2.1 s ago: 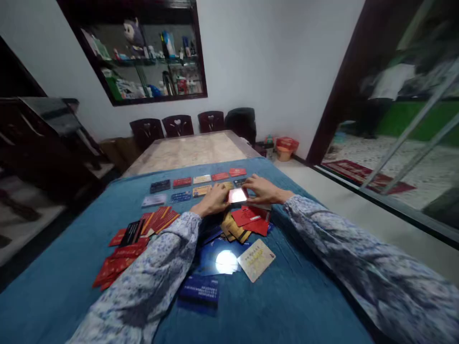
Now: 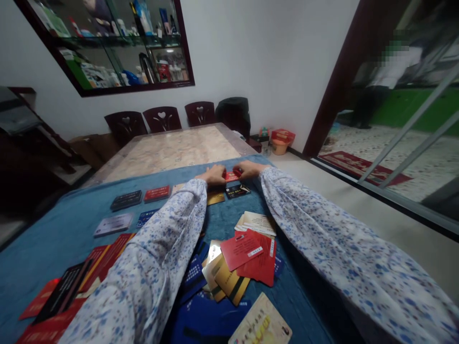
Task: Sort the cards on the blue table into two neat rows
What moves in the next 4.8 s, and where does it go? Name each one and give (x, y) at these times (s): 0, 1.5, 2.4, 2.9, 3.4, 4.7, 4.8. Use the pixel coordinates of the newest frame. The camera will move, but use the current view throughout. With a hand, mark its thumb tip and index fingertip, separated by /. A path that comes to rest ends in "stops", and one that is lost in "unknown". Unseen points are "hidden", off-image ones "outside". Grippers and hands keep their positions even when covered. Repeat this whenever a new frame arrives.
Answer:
left hand: (224, 183)/(226, 176) (225, 185)/(226, 182) (221, 185)/(222, 181) (213, 197)/(219, 194) (194, 216)/(199, 212) unknown
right hand: (240, 179)/(234, 174) (239, 180)/(233, 177) (243, 178)/(235, 174) (240, 190)/(233, 188) (220, 202)/(213, 199) (212, 229)/(201, 231) (210, 228)/(200, 230)

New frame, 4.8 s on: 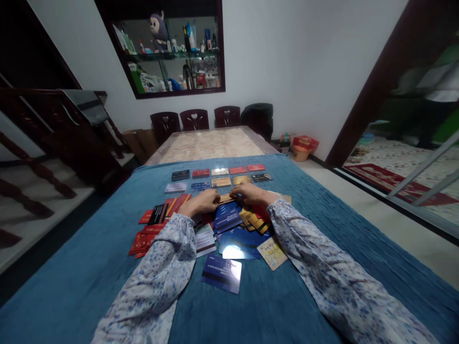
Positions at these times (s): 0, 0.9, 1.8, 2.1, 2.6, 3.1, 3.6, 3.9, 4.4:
small stack of orange-gold cards: (225, 198) (225, 192) (222, 191) (222, 192) (223, 191) (224, 191) (219, 180) stops
right hand: (239, 199)/(231, 200) (237, 191)/(231, 188) (233, 193)/(229, 188) (233, 193)/(228, 187) (233, 195)/(229, 188) (233, 196)/(232, 190) (230, 184)/(228, 183) stops

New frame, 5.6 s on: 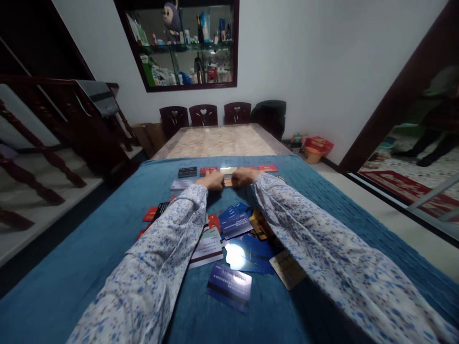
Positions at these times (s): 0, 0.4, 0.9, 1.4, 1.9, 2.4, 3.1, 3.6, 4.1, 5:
small stack of dark blue cards: (236, 225) (236, 225) (236, 225) (236, 225) (236, 225) (236, 224) (236, 223) (236, 222) (230, 214) (227, 207)
left hand: (218, 188)/(221, 185) (219, 189)/(223, 183) (218, 191)/(224, 185) (218, 205)/(224, 199) (225, 224)/(227, 217) (232, 235)/(230, 229) (232, 231)/(229, 228) (225, 226)/(227, 229) (216, 212)/(223, 216) (217, 214)/(224, 201)
right hand: (237, 187)/(234, 183) (237, 184)/(235, 181) (240, 186)/(233, 181) (242, 197)/(233, 194) (245, 214)/(236, 210) (243, 225)/(234, 218) (245, 225)/(232, 217) (243, 220)/(236, 218) (237, 206)/(233, 208) (237, 207)/(231, 197)

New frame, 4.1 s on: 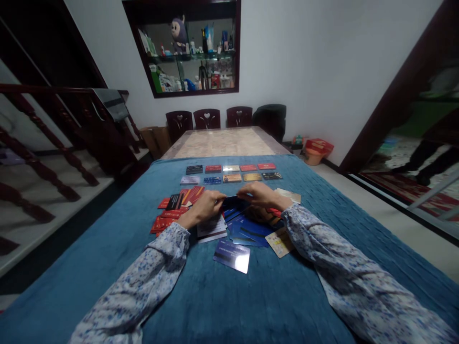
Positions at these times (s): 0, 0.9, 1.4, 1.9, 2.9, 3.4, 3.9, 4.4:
small stack of dark blue cards: (233, 202) (230, 197) (230, 197) (231, 197) (215, 185) (210, 179) stops
left hand: (221, 201)/(227, 205) (221, 204)/(228, 193) (221, 204)/(227, 192) (224, 205)/(227, 192) (208, 194)/(211, 189) (203, 187)/(207, 183) stops
right hand: (239, 197)/(236, 199) (239, 198)/(234, 189) (243, 201)/(232, 190) (244, 202)/(235, 190) (226, 192)/(225, 185) (221, 186)/(219, 180) stops

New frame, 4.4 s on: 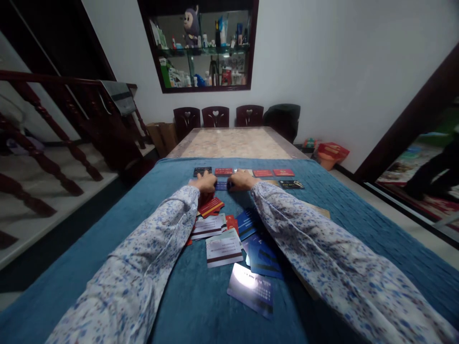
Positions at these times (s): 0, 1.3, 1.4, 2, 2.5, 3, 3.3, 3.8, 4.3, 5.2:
left hand: (210, 191)/(214, 189) (209, 194)/(212, 193) (207, 195)/(210, 195) (201, 207)/(206, 205) (208, 215)/(203, 216) (208, 214)/(204, 217) (207, 216)/(205, 216) (202, 208)/(204, 215) (198, 207)/(206, 206) (197, 208)/(204, 200)
right hand: (231, 191)/(229, 186) (228, 190)/(225, 184) (227, 191)/(223, 185) (225, 197)/(218, 191) (224, 204)/(213, 200) (225, 206)/(213, 205) (226, 204)/(214, 205) (224, 199)/(216, 201) (221, 197)/(214, 197) (220, 205)/(211, 194)

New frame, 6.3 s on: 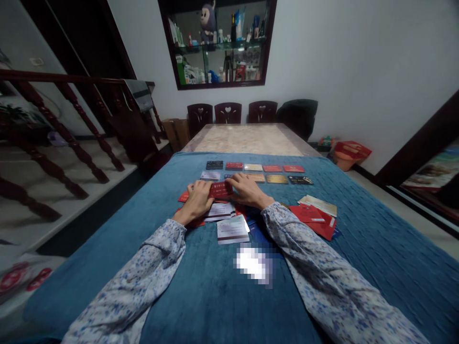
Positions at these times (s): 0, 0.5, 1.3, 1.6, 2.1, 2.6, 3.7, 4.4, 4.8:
small stack of dark red cards: (219, 190) (223, 189) (230, 176) (231, 169) (233, 166) stops
left hand: (211, 197)/(214, 187) (214, 196)/(217, 190) (219, 183)/(223, 177) (220, 175)/(225, 172) (224, 169)/(228, 167) (226, 168)/(229, 168) (226, 170)/(229, 170) (224, 170)/(229, 168) (219, 170)/(224, 167)
right hand: (229, 195)/(225, 182) (231, 195)/(230, 185) (237, 183)/(237, 178) (238, 176)/(239, 172) (239, 170)/(240, 167) (240, 169)/(241, 166) (241, 171)/(241, 169) (240, 172)/(240, 166) (239, 168)/(237, 162)

